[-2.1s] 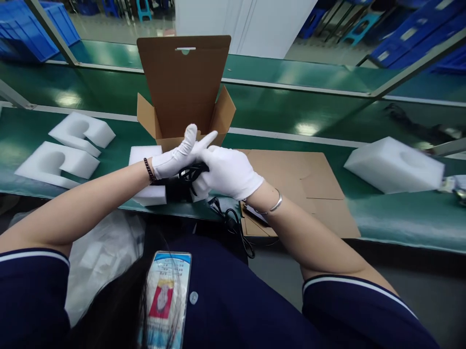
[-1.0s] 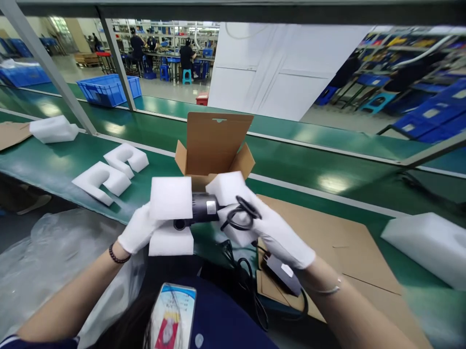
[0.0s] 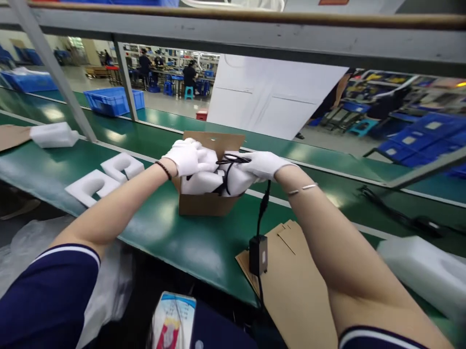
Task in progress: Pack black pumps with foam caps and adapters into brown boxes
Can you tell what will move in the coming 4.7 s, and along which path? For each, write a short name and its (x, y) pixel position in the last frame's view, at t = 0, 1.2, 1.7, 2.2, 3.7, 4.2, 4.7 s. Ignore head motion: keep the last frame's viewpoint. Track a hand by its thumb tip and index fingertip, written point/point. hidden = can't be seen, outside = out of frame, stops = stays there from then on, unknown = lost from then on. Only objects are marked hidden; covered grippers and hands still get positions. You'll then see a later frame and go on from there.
black pump with white foam caps: (217, 174) (197, 196) stops
black power adapter with cord: (258, 255) (235, 262) (238, 263) (241, 252) (208, 188) (223, 197) (219, 197)
left hand: (207, 167)/(199, 154) (233, 256)/(240, 268) (229, 303)/(238, 250) (211, 271)/(231, 237) (210, 213)/(209, 195) (216, 201)/(218, 202) (210, 204)/(209, 204)
right hand: (233, 168)/(230, 160) (235, 290)/(241, 296) unknown

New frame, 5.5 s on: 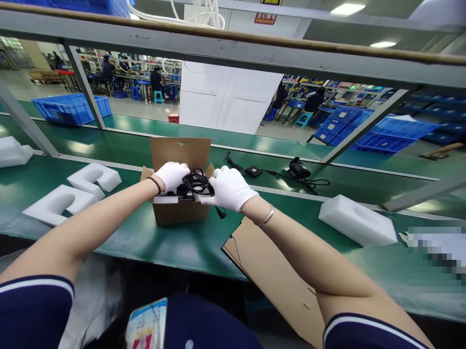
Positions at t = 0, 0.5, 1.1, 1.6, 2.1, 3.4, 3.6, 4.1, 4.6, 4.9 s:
black power adapter with cord: (195, 182) (185, 181) (190, 183) (185, 173) (182, 185) (185, 184) (185, 184) (179, 183) (177, 187) (177, 179)
left hand: (182, 179)/(184, 178) (181, 191)/(182, 166) (189, 189)/(197, 184) (187, 182)/(193, 165) (187, 182)/(188, 184) (184, 194)/(189, 178) (184, 195)/(191, 171) (183, 195)/(186, 174) (181, 195)/(188, 177) (179, 185)/(175, 172)
right hand: (200, 196)/(212, 183) (189, 187)/(195, 180) (194, 203)/(205, 213) (183, 191)/(186, 191) (178, 184)/(178, 187) (185, 191)/(178, 182) (183, 194)/(178, 181) (185, 196)/(183, 190) (184, 195)/(184, 190) (185, 190)/(185, 179)

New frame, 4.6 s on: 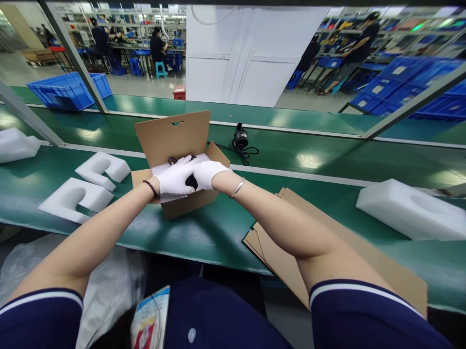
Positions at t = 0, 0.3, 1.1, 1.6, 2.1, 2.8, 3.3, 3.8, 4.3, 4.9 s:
left hand: (195, 188)/(203, 167) (193, 177)/(188, 163) (190, 187)/(184, 170) (187, 185)/(182, 180) (189, 215)/(182, 184) (202, 209)/(197, 192) (184, 192)/(179, 178) (166, 184)/(143, 163) (171, 198)/(163, 189) (171, 196)/(166, 189)
right hand: (199, 188)/(199, 182) (200, 182)/(199, 169) (193, 188)/(192, 166) (193, 190)/(191, 169) (200, 190)/(191, 176) (219, 149)/(214, 136) (205, 160)/(204, 163) (211, 186)/(208, 167) (211, 184)/(210, 168) (214, 182)/(213, 168)

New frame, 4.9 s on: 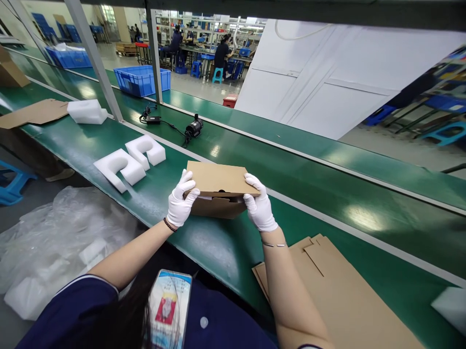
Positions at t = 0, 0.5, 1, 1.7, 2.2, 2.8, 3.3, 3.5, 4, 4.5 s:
brown cardboard box: (217, 189) (218, 190) (218, 189) (218, 188) (218, 185) (221, 179) (219, 177) (220, 174) (231, 157) (236, 138)
brown cardboard box: (339, 301) (339, 301) (339, 301) (339, 301) (339, 301) (339, 301) (339, 301) (339, 301) (339, 301) (394, 340)
left hand: (197, 191)/(195, 183) (203, 203)/(196, 185) (201, 204)/(196, 189) (208, 200)/(204, 191) (213, 199)/(212, 191) (209, 188)/(209, 190) (210, 182)/(207, 186) (213, 179)/(211, 179) (230, 172)/(230, 152) (229, 147)/(235, 130)
right hand: (244, 194)/(247, 179) (249, 201)/(246, 183) (248, 202)/(243, 192) (232, 204)/(242, 197) (225, 202)/(235, 192) (224, 193)/(223, 194) (223, 189)/(228, 187) (225, 181)/(226, 181) (292, 241)/(308, 226) (303, 241)/(314, 238)

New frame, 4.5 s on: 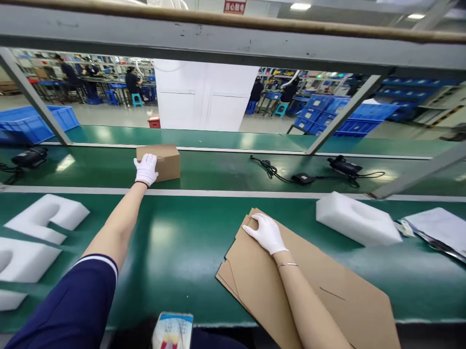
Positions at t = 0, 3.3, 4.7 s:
brown cardboard box: (159, 163) (74, 174) (74, 174)
brown cardboard box: (306, 286) outside hidden
left hand: (158, 173)/(155, 156) (97, 294)/(117, 249) unknown
right hand: (245, 226)/(250, 218) (203, 256)/(183, 228) (200, 200)/(203, 197)

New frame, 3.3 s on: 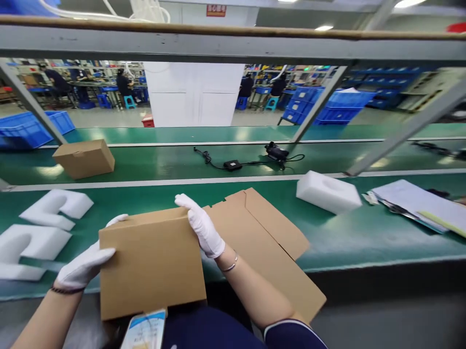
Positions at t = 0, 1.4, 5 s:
brown cardboard box: (151, 262) hidden (162, 207)
right hand: (189, 210)/(176, 198) (191, 181)/(195, 180) unknown

